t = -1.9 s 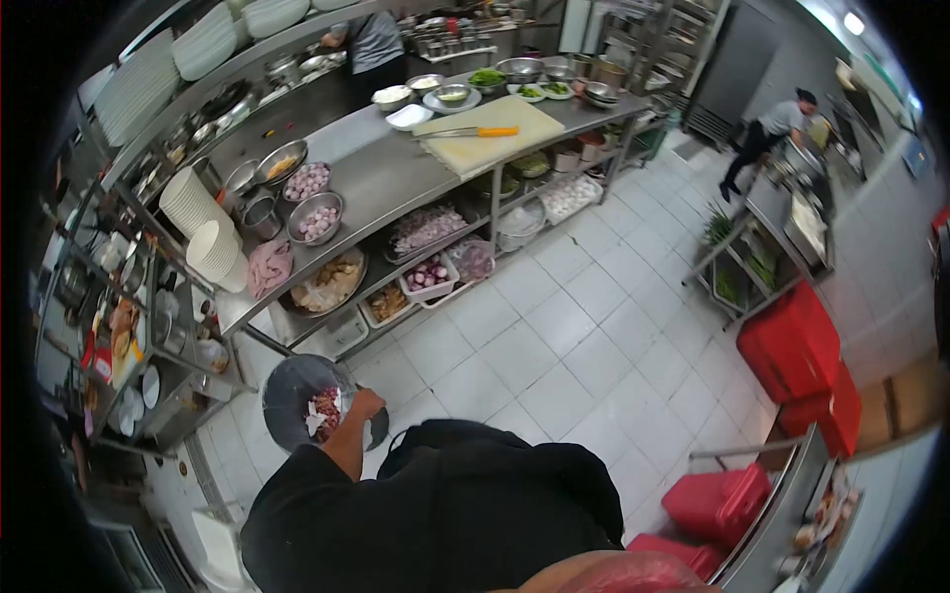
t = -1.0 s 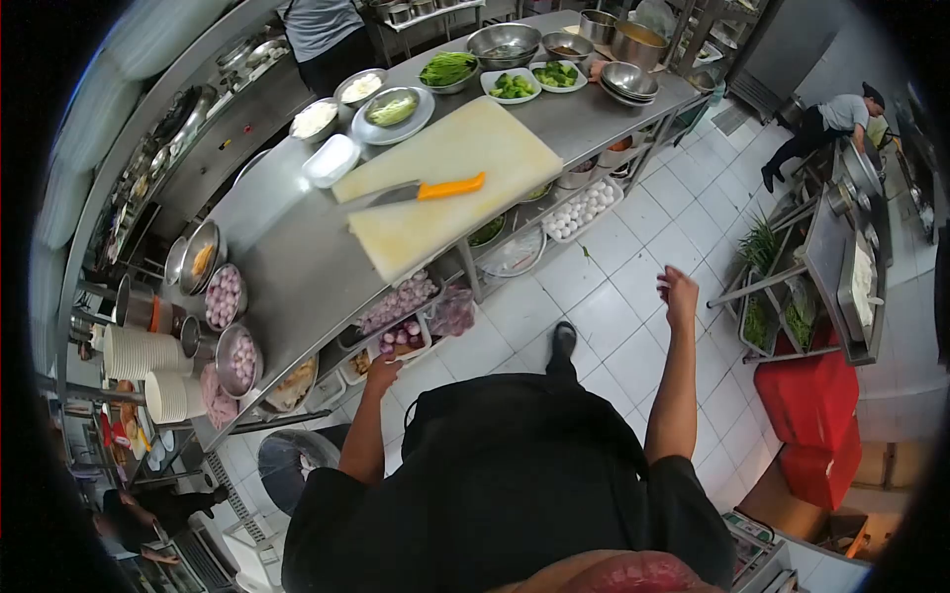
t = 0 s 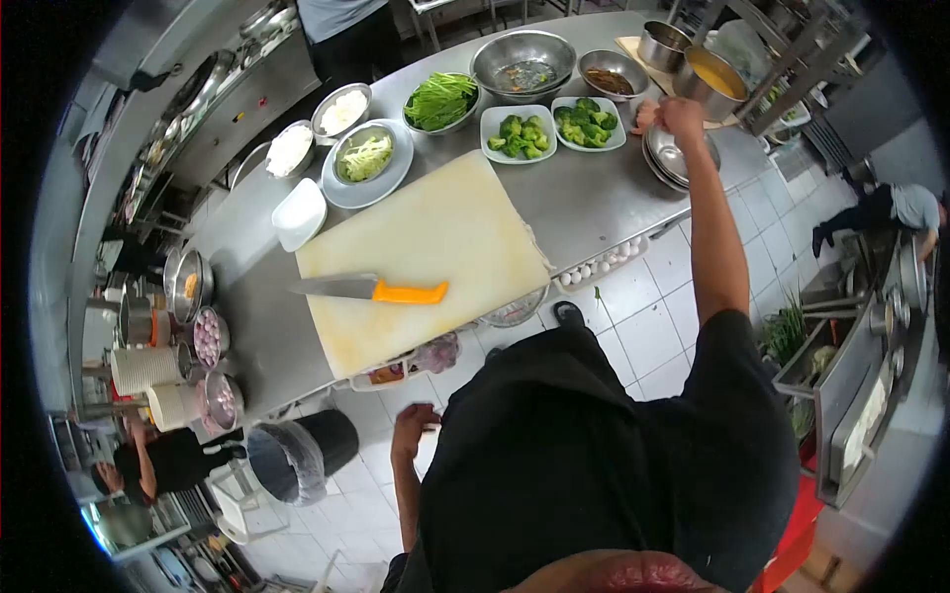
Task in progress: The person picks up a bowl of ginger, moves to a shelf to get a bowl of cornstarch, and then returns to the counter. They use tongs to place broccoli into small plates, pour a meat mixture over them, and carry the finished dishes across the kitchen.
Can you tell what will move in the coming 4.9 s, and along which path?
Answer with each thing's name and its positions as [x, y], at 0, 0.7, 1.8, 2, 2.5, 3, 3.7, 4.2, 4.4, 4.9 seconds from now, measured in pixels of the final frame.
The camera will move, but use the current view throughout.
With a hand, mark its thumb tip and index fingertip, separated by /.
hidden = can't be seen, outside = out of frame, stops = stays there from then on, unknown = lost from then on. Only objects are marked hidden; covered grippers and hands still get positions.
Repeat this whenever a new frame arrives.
small steel mixing bowl: [612, 76] [608, 75] [574, 131] [566, 137] [564, 146] [554, 149] [555, 146] [556, 147] [555, 146] [568, 143]
white square dish with broccoli: [518, 133] [519, 133] [556, 192] stops
left hand: [428, 406]/[432, 404] [541, 152]/[539, 156] [571, 249]/[562, 244] [567, 284]/[560, 275] [508, 369]/[504, 358] [507, 375]/[504, 364] [507, 373]/[504, 362] [502, 374]/[499, 363] [505, 373]/[501, 362] [521, 358]/[517, 347]
right hand: [661, 100]/[655, 107] [637, 83]/[637, 87] [624, 130]/[620, 116] [615, 137]/[611, 115] [615, 146]/[608, 117] [609, 152]/[601, 121] [612, 149]/[604, 122] [616, 147]/[604, 124] [618, 150]/[608, 126] [626, 148]/[620, 126]

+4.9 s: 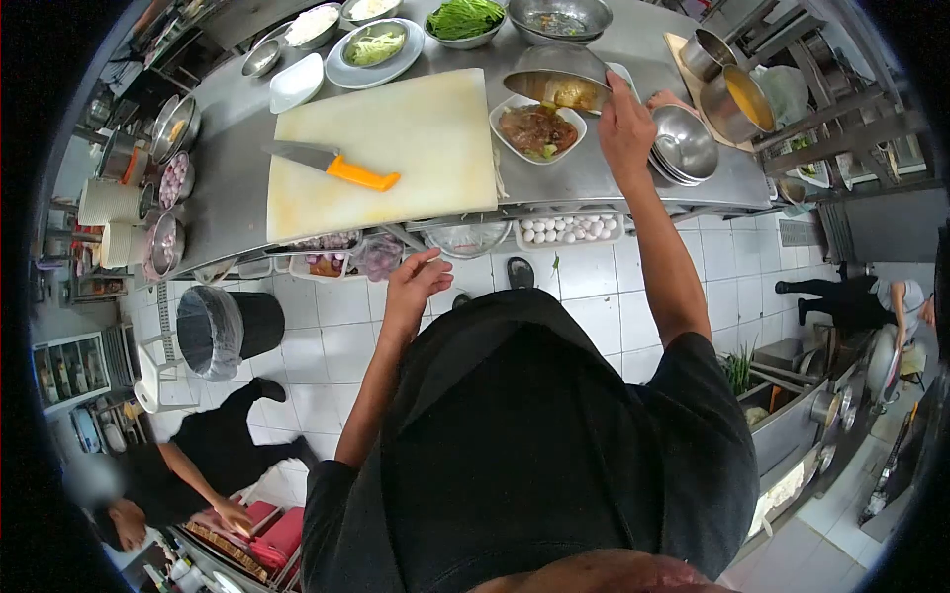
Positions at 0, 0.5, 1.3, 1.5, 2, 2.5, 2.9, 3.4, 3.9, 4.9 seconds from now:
small steel mixing bowl: [560, 77] [576, 73] [613, 43] [660, 41] [666, 66] [661, 57] [661, 57] [661, 57] hidden hidden
white square dish with broccoli: [537, 129] [537, 129] [543, 121] [542, 121] [540, 125] [529, 141] [357, 229] [217, 322] [159, 355] [152, 318]
left hand: [438, 264]/[440, 255] [500, 229]/[498, 216] [548, 165]/[537, 162] [547, 159]/[538, 158] [535, 162]/[530, 156] [509, 179]/[511, 171] [339, 274]/[349, 262] [223, 358]/[227, 346] [173, 379]/[177, 374] [162, 343]/[165, 337]
right hand: [615, 99]/[614, 74] [630, 95]/[635, 73] [656, 70]/[649, 71] [695, 70]/[688, 70] [688, 86]/[685, 91] [724, 60]/[722, 60] [578, 36]/[579, 31] [222, 151]/[232, 137] [128, 245]/[133, 241] [136, 243]/[142, 239]

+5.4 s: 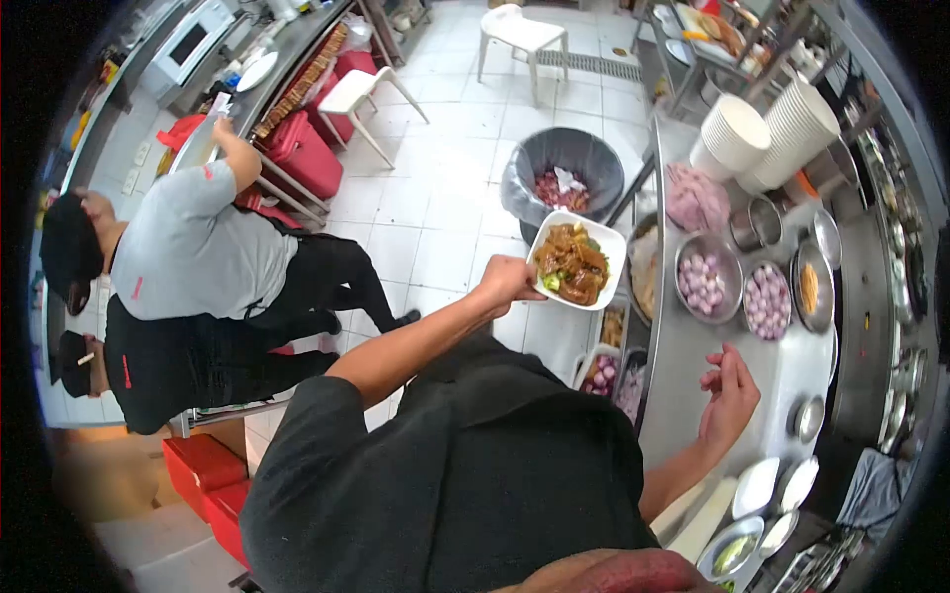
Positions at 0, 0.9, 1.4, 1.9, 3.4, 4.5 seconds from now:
white square dish with broccoli: [576, 259] [416, 55] [386, 6] [315, 17] hidden hidden
left hand: [535, 273]/[539, 279] [394, 70]/[397, 72] [373, 18]/[375, 20] [335, 18]/[336, 19] [454, 33]/[451, 37] [509, 85]/[501, 88]
right hand: [731, 355]/[726, 344] [520, 156]/[518, 162] [510, 49]/[511, 56] [490, 47]/[489, 52] [520, 133]/[522, 133] [785, 301]/[785, 311]

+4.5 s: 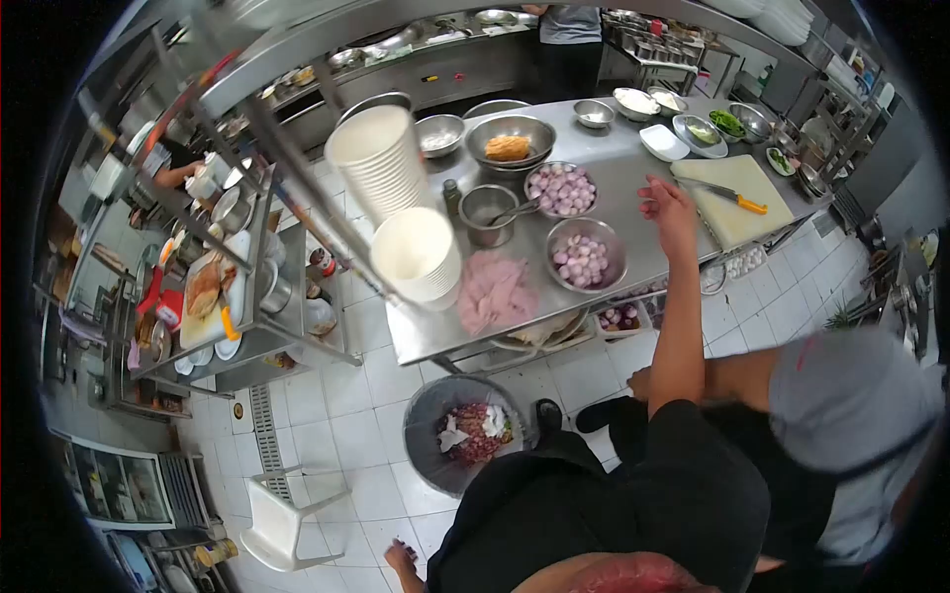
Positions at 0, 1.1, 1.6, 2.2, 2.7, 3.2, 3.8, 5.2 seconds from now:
left hand: [397, 535]/[405, 542] [618, 311]/[617, 310] [705, 251]/[700, 248] [824, 261]/[820, 259] [848, 243]/[845, 243] [883, 236]/[881, 237] [877, 223]/[875, 223] [836, 191]/[834, 195]
right hand: [655, 183]/[647, 179] [769, 234]/[764, 234] [821, 293]/[817, 293] [835, 309]/[832, 308] [861, 254]/[859, 252] [876, 281]/[874, 282] [894, 241]/[893, 240] [871, 177]/[869, 176]

